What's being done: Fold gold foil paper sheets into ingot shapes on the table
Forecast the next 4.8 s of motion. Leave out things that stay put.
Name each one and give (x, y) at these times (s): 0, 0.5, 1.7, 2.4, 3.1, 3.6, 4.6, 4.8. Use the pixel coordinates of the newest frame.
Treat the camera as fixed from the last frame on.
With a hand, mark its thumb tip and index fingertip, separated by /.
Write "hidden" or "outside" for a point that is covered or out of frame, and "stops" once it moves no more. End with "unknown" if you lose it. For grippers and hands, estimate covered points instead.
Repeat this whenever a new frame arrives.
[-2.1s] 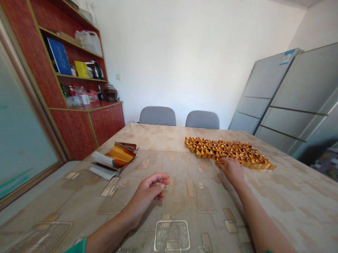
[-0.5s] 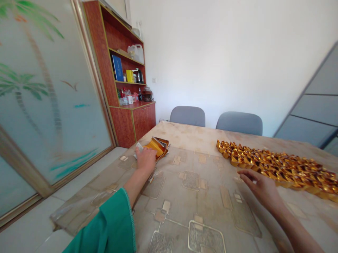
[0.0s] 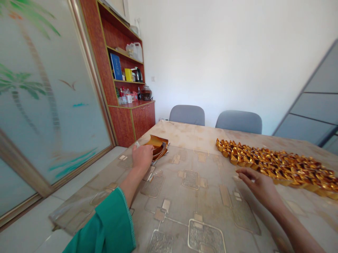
gold foil paper sheet with white back: (156, 143) (156, 142) (212, 183) (203, 185) (210, 214) (210, 219) (204, 202) (204, 202)
left hand: (152, 150)/(153, 151) (154, 148)/(152, 151) (208, 195)/(211, 193) (189, 174)/(194, 164) (199, 217)/(201, 213) (193, 224)/(198, 220) (188, 205)/(193, 188) (189, 205)/(193, 187)
right hand: (240, 173)/(237, 173) (239, 174)/(236, 174) (216, 180)/(209, 174) (220, 194)/(213, 195) (224, 224)/(215, 216) (229, 221)/(221, 220) (218, 205)/(224, 214) (219, 203)/(222, 211)

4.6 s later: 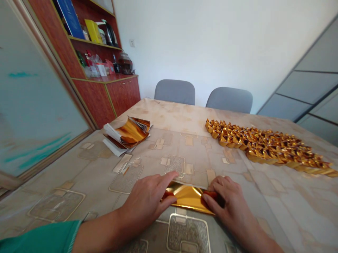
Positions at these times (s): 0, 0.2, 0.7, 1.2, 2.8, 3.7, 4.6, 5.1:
gold foil paper sheet with white back: (188, 197) (188, 197) (187, 196) (190, 196) (194, 197) (188, 195) (189, 190) (188, 188)
left hand: (171, 196)/(177, 177) (172, 196)/(177, 176) (173, 193)/(176, 170) (179, 200)/(180, 200) (182, 211)/(195, 210) (172, 200)/(167, 204) (173, 195)/(171, 197) (177, 192)/(170, 187)
right hand: (204, 192)/(209, 201) (205, 190)/(208, 198) (205, 190)/(209, 198) (204, 192)/(208, 197) (211, 235)/(201, 219) (208, 208)/(204, 213) (183, 202)/(187, 209) (186, 192)/(188, 204)

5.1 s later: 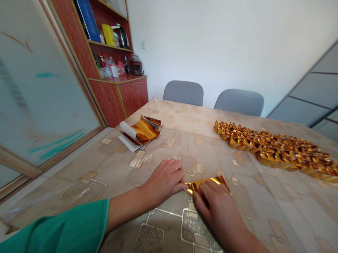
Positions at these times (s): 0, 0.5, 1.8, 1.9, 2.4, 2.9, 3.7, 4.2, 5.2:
left hand: (189, 189)/(181, 184) (184, 182)/(178, 182) (188, 214)/(196, 205) (187, 215)/(195, 205) (185, 212)/(193, 205) (185, 210)/(196, 200) (171, 199)/(189, 191) (179, 200)/(189, 196) (197, 217)/(203, 198)
right hand: (197, 190)/(199, 201) (199, 191)/(200, 199) (196, 188)/(199, 197) (197, 187)/(200, 197) (198, 184)/(200, 196) (198, 185)/(199, 196) (201, 190)/(195, 179) (199, 193)/(193, 180) (220, 192)/(216, 193)

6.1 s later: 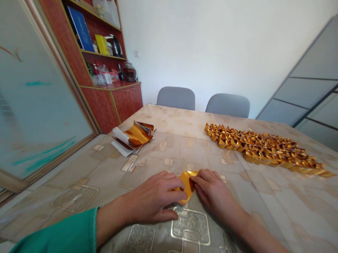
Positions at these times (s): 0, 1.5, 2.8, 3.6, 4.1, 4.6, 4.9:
gold foil paper sheet with white back: (187, 185) (177, 184) (179, 183) (180, 184) (182, 182) (185, 183) (189, 179)
left hand: (183, 217)/(185, 203) (164, 194)/(171, 199) (170, 202)/(177, 195) (166, 201)/(174, 196) (180, 187)/(177, 184) (180, 186)/(185, 177) (181, 177)/(181, 181)
right hand: (194, 185)/(191, 188) (183, 185)/(185, 191) (180, 187)/(182, 186) (182, 191)/(182, 188) (191, 179)/(187, 182) (196, 175)/(192, 177) (197, 176)/(196, 182)

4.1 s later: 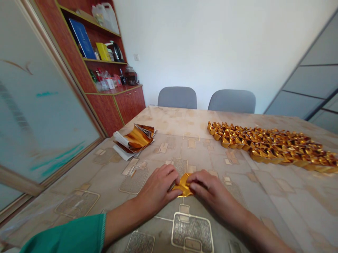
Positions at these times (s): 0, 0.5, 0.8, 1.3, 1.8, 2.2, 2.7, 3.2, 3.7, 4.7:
gold foil paper sheet with white back: (183, 185) (187, 185) (190, 182) (193, 196) (191, 192) (191, 191) (191, 192) (193, 192) (192, 190) (189, 194)
left hand: (182, 190)/(179, 187) (181, 189)/(186, 180) (182, 180)/(182, 184) (189, 212)/(190, 207) (180, 208)/(184, 208) (182, 213)/(192, 201) (183, 215)/(190, 203) (185, 212)/(190, 206) (185, 218)/(195, 202) (184, 197)/(186, 194)
right hand: (192, 182)/(188, 185) (198, 177)/(194, 179) (198, 178)/(197, 185) (202, 203)/(199, 210) (196, 186)/(196, 193) (196, 186)/(198, 191) (196, 187)/(196, 188) (195, 187)/(195, 190) (193, 191)/(194, 189) (197, 186)/(195, 190)

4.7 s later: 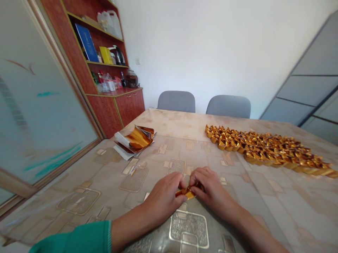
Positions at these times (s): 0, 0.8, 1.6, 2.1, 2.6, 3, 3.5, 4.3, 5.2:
gold foil paper sheet with white back: (186, 193) (192, 180) (193, 181) (194, 173) (191, 177) (190, 177) (189, 179) (189, 178) (189, 171)
left hand: (182, 196)/(183, 193) (183, 178)/(181, 185) (194, 181)/(191, 184) (195, 171)/(192, 175) (194, 174)/(193, 174) (192, 170)/(187, 175) (191, 173)/(188, 175) (191, 172)/(188, 175) (191, 173)/(193, 178)
right hand: (194, 186)/(192, 189) (205, 170)/(204, 176) (199, 172)/(204, 180) (197, 176)/(198, 180) (194, 180)/(199, 187) (196, 177)/(200, 184) (195, 187)/(192, 186) (193, 192)/(190, 188) (194, 175)/(198, 182)

